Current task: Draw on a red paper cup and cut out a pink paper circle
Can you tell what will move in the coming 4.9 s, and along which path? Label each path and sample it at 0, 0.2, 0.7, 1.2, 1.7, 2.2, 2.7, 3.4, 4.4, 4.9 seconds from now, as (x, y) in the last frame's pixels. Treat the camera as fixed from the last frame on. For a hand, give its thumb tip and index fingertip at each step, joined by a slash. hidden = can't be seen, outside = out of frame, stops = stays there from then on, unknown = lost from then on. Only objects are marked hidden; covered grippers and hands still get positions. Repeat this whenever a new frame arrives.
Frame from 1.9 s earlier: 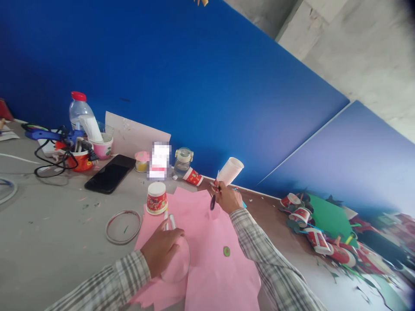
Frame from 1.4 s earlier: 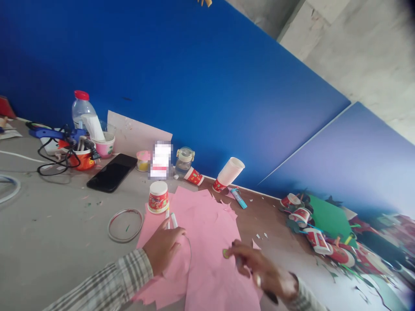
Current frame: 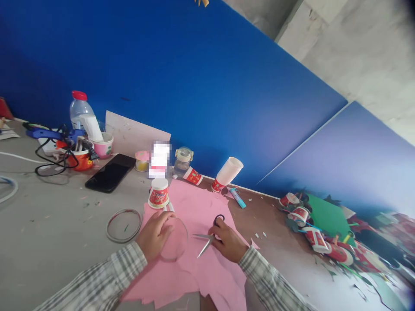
black-handled scissors: (211, 238) (209, 238) (208, 233) (207, 225) (203, 226) (202, 222) (225, 195) (223, 234) (205, 226) (197, 234)
pink paper circle: (174, 239) (174, 239) (174, 242) (174, 242) (174, 242) (174, 241) (174, 232) (172, 229) (184, 226) (171, 206)
left hand: (172, 228)/(176, 218) (172, 227)/(176, 217) (172, 231)/(177, 222) (172, 231)/(178, 222) (172, 231)/(177, 222) (172, 230)/(176, 218) (170, 221)/(168, 204) (168, 220)/(166, 201) (179, 228)/(179, 221) (168, 212)/(163, 219)
right hand: (210, 242)/(207, 239) (210, 240)/(205, 234) (210, 238)/(207, 232) (207, 229)/(204, 227) (202, 231)/(201, 229) (204, 225)/(201, 223) (222, 188)/(215, 195) (228, 251)/(215, 220) (193, 231)/(198, 222) (191, 243)/(189, 234)

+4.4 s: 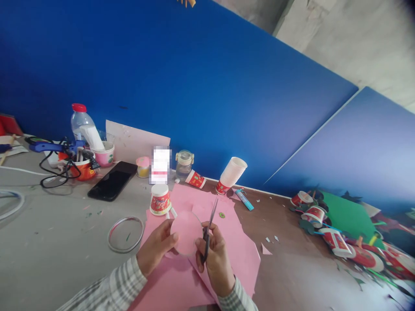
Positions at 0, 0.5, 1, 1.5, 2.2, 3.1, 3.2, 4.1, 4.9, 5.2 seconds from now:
black-handled scissors: (208, 232) (200, 241) (182, 259) (182, 257) (182, 258) (182, 258) (182, 257) (188, 257) (214, 226) (198, 246)
pink paper circle: (186, 232) (171, 211) (171, 212) (175, 215) (175, 218) (175, 218) (175, 218) (163, 206) (183, 223) (175, 216)
left hand: (180, 235)/(182, 227) (168, 219)/(165, 226) (169, 219)/(167, 225) (175, 223)/(171, 228) (175, 223)/(171, 228) (174, 223)/(170, 227) (174, 223)/(170, 227) (162, 213)/(161, 220) (181, 232)/(177, 233) (174, 223)/(169, 227)
right hand: (195, 238)/(201, 227) (194, 252)/(192, 241) (173, 279)/(174, 270) (172, 277)/(173, 266) (171, 276)/(174, 268) (172, 277)/(174, 270) (172, 277)/(174, 268) (180, 276)/(180, 258) (207, 234)/(208, 223) (204, 266)/(190, 248)

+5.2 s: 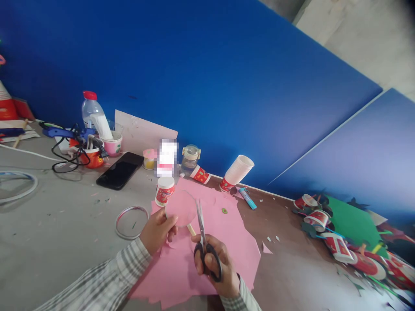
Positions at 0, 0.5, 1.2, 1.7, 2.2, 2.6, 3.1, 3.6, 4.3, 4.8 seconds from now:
black-handled scissors: (203, 239) (194, 243) (193, 242) (192, 241) (191, 241) (190, 241) (190, 241) (189, 241) (188, 242) (211, 224)
right hand: (209, 259)/(195, 241) (200, 260)/(186, 251) (197, 258)/(185, 248) (194, 258)/(185, 248) (192, 258)/(184, 248) (189, 257)/(183, 248) (190, 257)/(182, 247) (189, 255)/(181, 246) (186, 259)/(180, 247) (208, 235)/(209, 220)

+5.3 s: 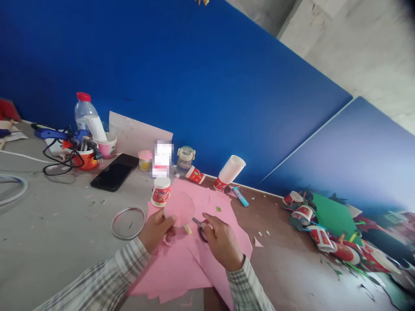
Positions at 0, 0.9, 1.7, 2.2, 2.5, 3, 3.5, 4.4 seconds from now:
pink paper circle: (179, 210) (179, 216) (183, 217) (182, 219) (183, 222) (189, 224) (190, 222) (185, 233)
left hand: (178, 216)/(173, 220) (183, 224)/(180, 226) (184, 224)/(181, 233) (183, 226)/(182, 227) (185, 228)/(183, 229) (183, 229)/(175, 233) (183, 224)/(179, 227) (179, 225)/(181, 227)

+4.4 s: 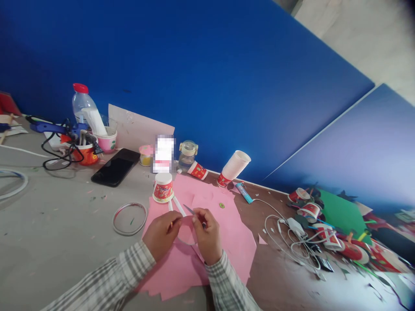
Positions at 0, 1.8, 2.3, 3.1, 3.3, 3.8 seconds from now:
right hand: (195, 218)/(192, 212) (193, 225)/(188, 215) (190, 223)/(185, 224) (187, 223)/(184, 225) (189, 222)/(186, 221) (191, 219)/(190, 222)

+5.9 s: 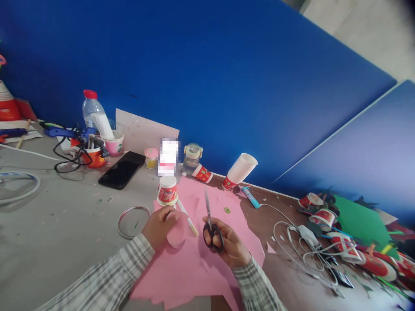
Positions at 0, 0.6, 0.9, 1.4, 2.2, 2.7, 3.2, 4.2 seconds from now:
black-handled scissors: (210, 224) (200, 236) (197, 237) (197, 235) (196, 235) (196, 235) (197, 238) (208, 223)
left hand: (178, 217)/(179, 217) (178, 216)/(178, 214) (179, 215)/(178, 217) (180, 218)/(179, 221) (179, 218)/(178, 220) (179, 219)/(174, 224) (179, 221)/(174, 225) (179, 216)/(178, 217)
right hand: (216, 239)/(203, 221) (203, 246)/(196, 234) (200, 250)/(193, 236) (200, 248)/(193, 236) (202, 249)/(194, 236) (204, 250)/(195, 241) (206, 252)/(195, 243) (211, 232)/(210, 218)

